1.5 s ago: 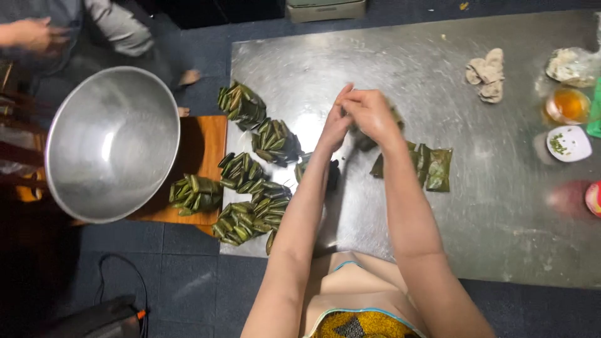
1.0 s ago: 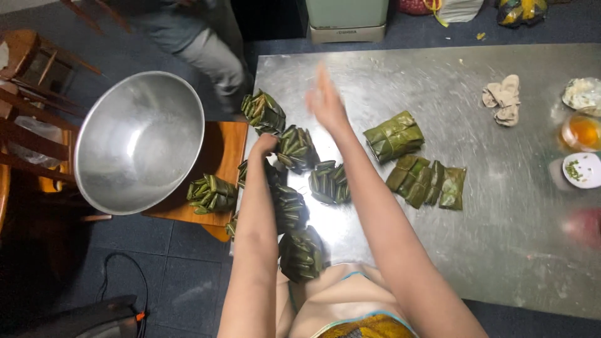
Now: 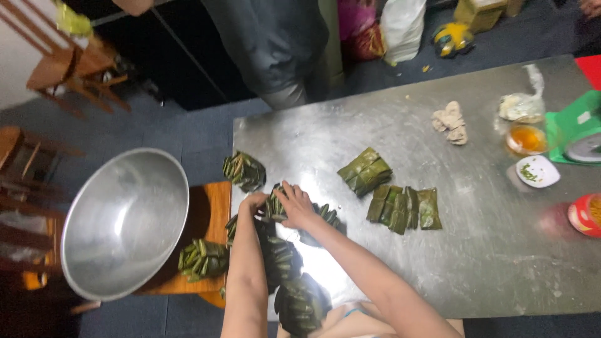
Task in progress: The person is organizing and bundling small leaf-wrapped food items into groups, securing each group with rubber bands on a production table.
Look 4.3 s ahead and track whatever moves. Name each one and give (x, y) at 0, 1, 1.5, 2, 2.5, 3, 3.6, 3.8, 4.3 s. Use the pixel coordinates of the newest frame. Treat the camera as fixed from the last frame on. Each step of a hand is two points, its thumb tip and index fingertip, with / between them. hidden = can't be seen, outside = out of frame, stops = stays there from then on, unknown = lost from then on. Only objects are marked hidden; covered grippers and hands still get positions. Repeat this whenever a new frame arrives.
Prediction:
large banded bundle of leaf packets: (364, 171) (364, 171) (364, 171) (358, 165) (351, 171) (526, 237) (548, 225) stops
small bundle of leaf packets: (322, 223) (322, 223) (322, 223) (322, 223) (322, 223) (322, 223) (322, 223) (311, 223) (349, 211)
left hand: (270, 209)/(271, 205) (284, 171)/(281, 181) (281, 197)/(267, 172) (354, 189)/(337, 154) (351, 176)/(340, 165) (498, 250)/(518, 208) (278, 241)/(276, 219) (292, 241)/(290, 214) (355, 226)/(331, 192)
right hand: (283, 224)/(275, 190) (286, 186)/(285, 184) (443, 250)/(449, 251) (427, 247)/(433, 235) (373, 213)/(387, 197) (496, 251)/(533, 232) (335, 268)/(348, 227) (302, 248)/(318, 215) (361, 210)/(362, 198)

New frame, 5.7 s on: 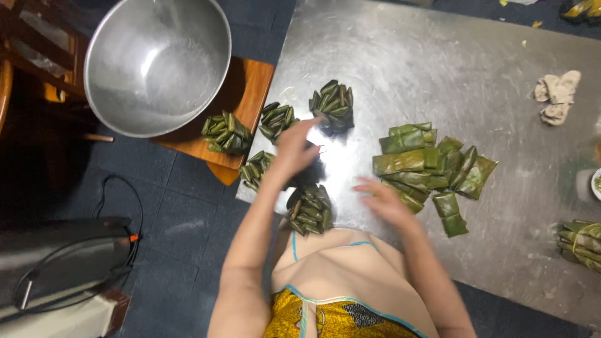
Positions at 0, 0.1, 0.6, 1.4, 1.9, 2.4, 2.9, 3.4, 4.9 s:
small bundle of leaf packets: (309, 209) (309, 209) (310, 206) (338, 196) (350, 182) (355, 171) (362, 145) stops
left hand: (321, 149)/(322, 120) (286, 166)/(282, 144) (322, 227)/(292, 184) (337, 220)/(321, 179) (355, 205)/(335, 168) (361, 193)/(351, 179) (345, 177)/(336, 153) (258, 162)/(250, 151) (174, 101)/(162, 114)
right hand: (360, 200)/(354, 189) (339, 202)/(331, 190) (334, 207)/(331, 202) (363, 196)/(361, 196) (345, 180)/(343, 174) (363, 176)/(360, 169) (389, 190)/(391, 169) (402, 188)/(403, 169) (130, 45)/(105, 11)

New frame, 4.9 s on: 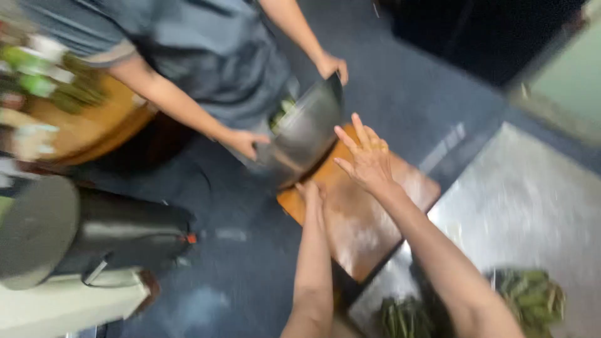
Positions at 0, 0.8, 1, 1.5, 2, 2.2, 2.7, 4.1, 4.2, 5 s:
small bundle of leaf packets: outside outside outside outside outside outside outside (399, 328) (397, 325) outside
left hand: (314, 179)/(295, 180) (407, 315)/(411, 307) outside outside outside outside outside outside/(399, 293) outside/(402, 297) (449, 331)/(435, 304)
right hand: (335, 158)/(336, 129) (487, 318)/(525, 286) outside outside outside outside outside outside/(420, 317) outside/(412, 305) outside

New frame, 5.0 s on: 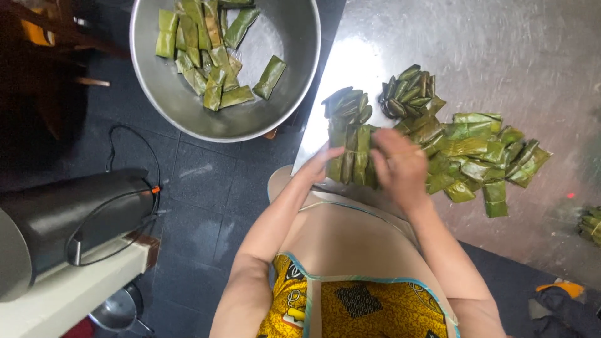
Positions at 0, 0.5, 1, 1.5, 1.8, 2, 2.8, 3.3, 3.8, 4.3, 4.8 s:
small bundle of leaf packets: (353, 154) (330, 176) (342, 196) (310, 160) (250, 97) (254, 80) (254, 80) (254, 80) (254, 80) hidden hidden
left hand: (350, 143)/(344, 130) (349, 167)/(340, 147) (342, 196)/(364, 172) (300, 136)/(308, 142) (224, 87)/(241, 95) (282, 122)/(267, 100) (452, 215)/(454, 208) (348, 183)/(349, 176) (236, 189)/(235, 180) (221, 155)/(222, 146) (218, 136)/(223, 130)
right hand: (369, 150)/(370, 137) (337, 179)/(339, 177) (454, 171)/(473, 140) (318, 165)/(324, 150) (285, 132)/(294, 102) (337, 164)/(344, 133) (468, 214)/(475, 204) (494, 192)/(510, 180) (314, 163)/(310, 149) (251, 87)/(249, 72) (316, 151)/(320, 144)

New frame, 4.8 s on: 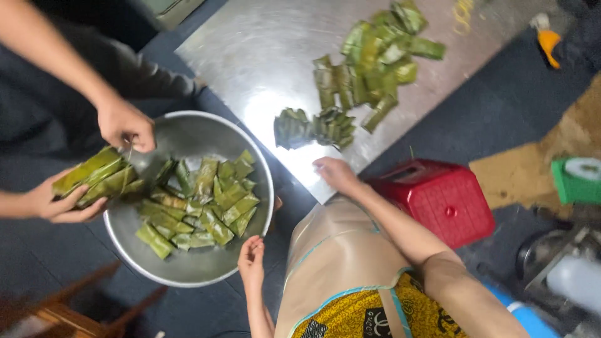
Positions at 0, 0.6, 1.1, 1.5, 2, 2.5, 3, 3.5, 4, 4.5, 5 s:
red plastic stool: (439, 202) (439, 202) (439, 202) (439, 202) (439, 202) (439, 202) (437, 203) (443, 210) (450, 214) (450, 214) (460, 198)
left hand: (260, 244)/(257, 237) (312, 183)/(312, 183) (315, 170)/(310, 171) (301, 189)/(299, 183) (291, 232)/(291, 224) (390, 235)/(379, 233) (392, 203)/(396, 209) (391, 205)/(398, 211) (380, 226)/(380, 228) (451, 101)/(449, 101) (442, 42)/(454, 14)
right hand: (317, 170)/(313, 164) (466, 50)/(460, 54) (450, 43)/(452, 46) (437, 111)/(441, 109) (448, 216)/(451, 213) (478, 268)/(481, 268) (482, 271)/(483, 274) (479, 260)/(475, 258) (459, 300)/(458, 295) (447, 237)/(450, 228) (449, 160)/(460, 154)

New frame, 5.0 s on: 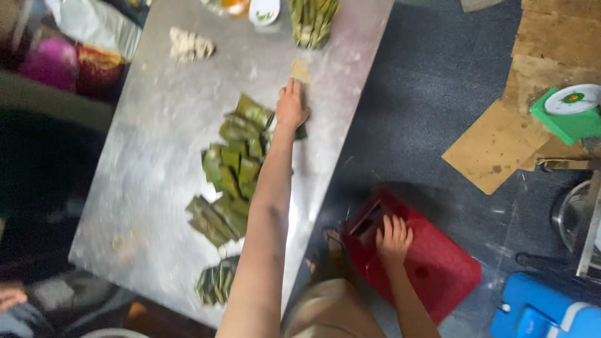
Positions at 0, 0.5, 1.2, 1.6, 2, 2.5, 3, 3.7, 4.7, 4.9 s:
large banded bundle of leaf packets: (313, 21) (313, 21) (313, 21) (313, 21) (305, 21) (344, 84) (284, 205) (252, 87) (273, 107) (279, 118)
bunch of yellow rubber bands: (300, 70) (295, 79) (289, 93) (288, 102) (287, 110) stops
left hand: (307, 111)/(300, 83) (299, 82)/(300, 78) (288, 88)/(289, 82) (285, 111)/(285, 101) (261, 128)/(258, 119) (307, 133)/(292, 121) (307, 256)/(241, 180) (267, 122)/(232, 99) (287, 159)/(218, 93) (286, 164)/(221, 89)
right hand: (379, 227)/(386, 215) (380, 234)/(385, 221) (382, 234)/(384, 222) (325, 66)/(353, 30) (297, 37)/outside (345, 86)/(374, 75) (304, 277)/(335, 170) (288, 125)/(274, 84) (314, 151)/(286, 85) (306, 117)/(283, 68)

